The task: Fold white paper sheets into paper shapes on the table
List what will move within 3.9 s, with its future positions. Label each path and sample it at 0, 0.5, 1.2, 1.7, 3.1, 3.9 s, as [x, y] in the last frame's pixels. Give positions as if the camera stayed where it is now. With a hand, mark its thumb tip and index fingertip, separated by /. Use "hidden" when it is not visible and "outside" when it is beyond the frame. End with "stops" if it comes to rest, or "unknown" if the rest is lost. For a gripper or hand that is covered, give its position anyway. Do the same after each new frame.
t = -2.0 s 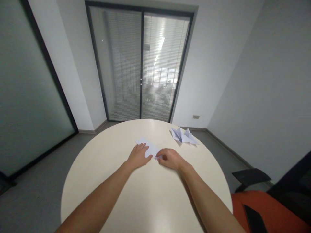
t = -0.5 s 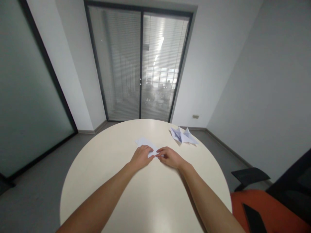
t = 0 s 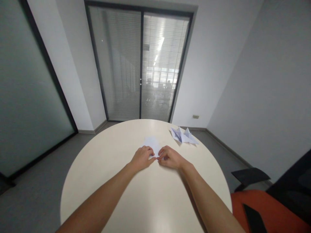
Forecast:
partly folded white paper sheet: [152, 148] [151, 148] [152, 148] [155, 150] [156, 158] [152, 156]
right hand: [160, 162]/[158, 161] [163, 160]/[156, 160] [164, 160]/[156, 160] [162, 159]/[156, 160] [165, 152]/[162, 146] [160, 156]/[158, 147]

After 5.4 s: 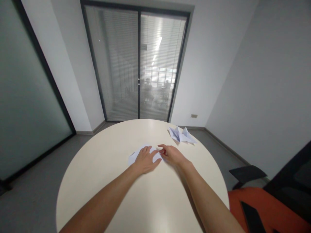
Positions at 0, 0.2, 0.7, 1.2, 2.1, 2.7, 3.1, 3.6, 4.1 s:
partly folded white paper sheet: [145, 155] [145, 155] [145, 154] [146, 154] [151, 148] stops
left hand: [160, 159]/[159, 152] [160, 159]/[158, 152] [159, 159]/[157, 151] [158, 159]/[157, 152] [141, 147]/[138, 140] [145, 154]/[143, 149] [145, 152]/[144, 150] [144, 152]/[144, 150] [141, 149]/[142, 150]
right hand: [162, 154]/[157, 147] [164, 154]/[159, 148] [164, 155]/[159, 154] [168, 156]/[163, 156] [166, 152]/[164, 154] [162, 156]/[163, 151] [162, 157]/[162, 151] [165, 151]/[163, 153] [167, 152]/[165, 153]

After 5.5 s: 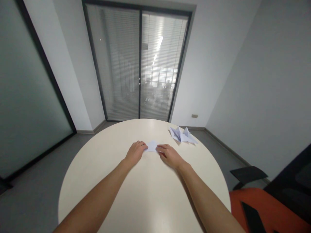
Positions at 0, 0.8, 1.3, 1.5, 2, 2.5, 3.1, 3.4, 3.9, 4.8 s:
partly folded white paper sheet: [152, 147] [153, 148] [153, 151] [156, 156] [155, 154] [156, 153] [156, 152] [156, 151] [153, 148] [153, 147]
left hand: [143, 149]/[148, 149] [154, 157]/[153, 151] [155, 157]/[152, 153] [154, 159]/[154, 155] [156, 161]/[154, 157] [154, 160]/[153, 157] [151, 154]/[154, 156] [150, 156]/[153, 155] [144, 148]/[145, 148] [138, 149]/[141, 145]
right hand: [160, 154]/[155, 150] [161, 156]/[159, 154] [163, 156]/[158, 154] [163, 155]/[158, 151] [162, 159]/[158, 155] [159, 162]/[157, 154] [162, 157]/[159, 150] [162, 152]/[161, 152] [163, 150]/[162, 150] [167, 150]/[164, 143]

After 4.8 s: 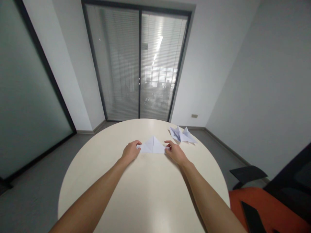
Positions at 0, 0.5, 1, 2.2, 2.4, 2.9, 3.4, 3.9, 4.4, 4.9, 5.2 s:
partly folded white paper sheet: [153, 146] [153, 147] [153, 147] [154, 146] [154, 145] [154, 146] [154, 145] [154, 145] [152, 145] [153, 143] [153, 138]
left hand: [139, 149]/[141, 145] [139, 148]/[141, 145] [141, 149]/[142, 150] [143, 150]/[144, 152] [143, 150]/[144, 152] [144, 150]/[145, 151] [144, 148]/[144, 150] [143, 149]/[145, 150] [138, 147]/[141, 148] [142, 144]/[143, 145] [147, 142]/[148, 143]
right hand: [167, 149]/[164, 143] [167, 149]/[165, 146] [167, 150]/[163, 149] [166, 150]/[165, 153] [164, 152]/[165, 154] [165, 151]/[167, 154] [164, 150]/[164, 150] [164, 146]/[165, 147] [164, 146]/[162, 145] [166, 145]/[162, 141] [161, 144]/[158, 140]

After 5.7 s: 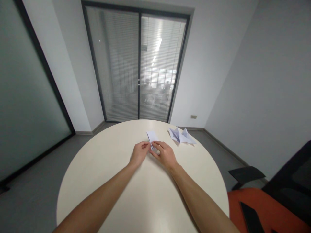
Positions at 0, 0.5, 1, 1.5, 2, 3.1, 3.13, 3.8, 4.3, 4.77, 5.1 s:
partly folded white paper sheet: [152, 140] [151, 146] [152, 152] [153, 156] [155, 157] [154, 155] stops
left hand: [151, 144]/[152, 145] [147, 146]/[148, 144] [149, 156]/[151, 150] [152, 160]/[153, 152] [152, 160]/[155, 154] [151, 159]/[151, 154] [151, 159]/[151, 154] [148, 158]/[151, 157] [148, 160]/[151, 159] [145, 160]/[151, 161] [148, 160]/[151, 160]
right hand: [151, 150]/[151, 144] [155, 153]/[150, 151] [153, 158]/[152, 159] [156, 156]/[154, 148] [158, 155]/[156, 148] [159, 156]/[157, 154] [159, 156]/[157, 154] [157, 162]/[154, 160] [155, 164]/[151, 162] [159, 159]/[156, 158] [160, 159]/[156, 156]

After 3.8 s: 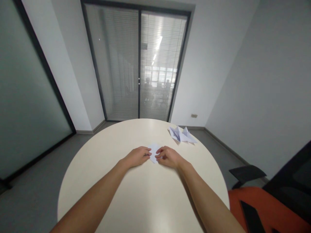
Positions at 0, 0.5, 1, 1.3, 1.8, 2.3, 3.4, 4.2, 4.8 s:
left hand: [149, 157]/[152, 156] [149, 158]/[152, 157] [146, 158]/[152, 160] [149, 159]/[153, 158] [151, 159]/[154, 158] [149, 151]/[151, 151] [147, 150]/[148, 151] [151, 154]/[155, 152] [151, 155]/[150, 155]
right hand: [158, 160]/[155, 159] [156, 163]/[152, 161] [160, 158]/[157, 157] [161, 158]/[158, 155] [160, 154]/[159, 157] [162, 152]/[161, 153] [159, 153]/[154, 150] [159, 155]/[152, 154] [163, 152]/[161, 152]

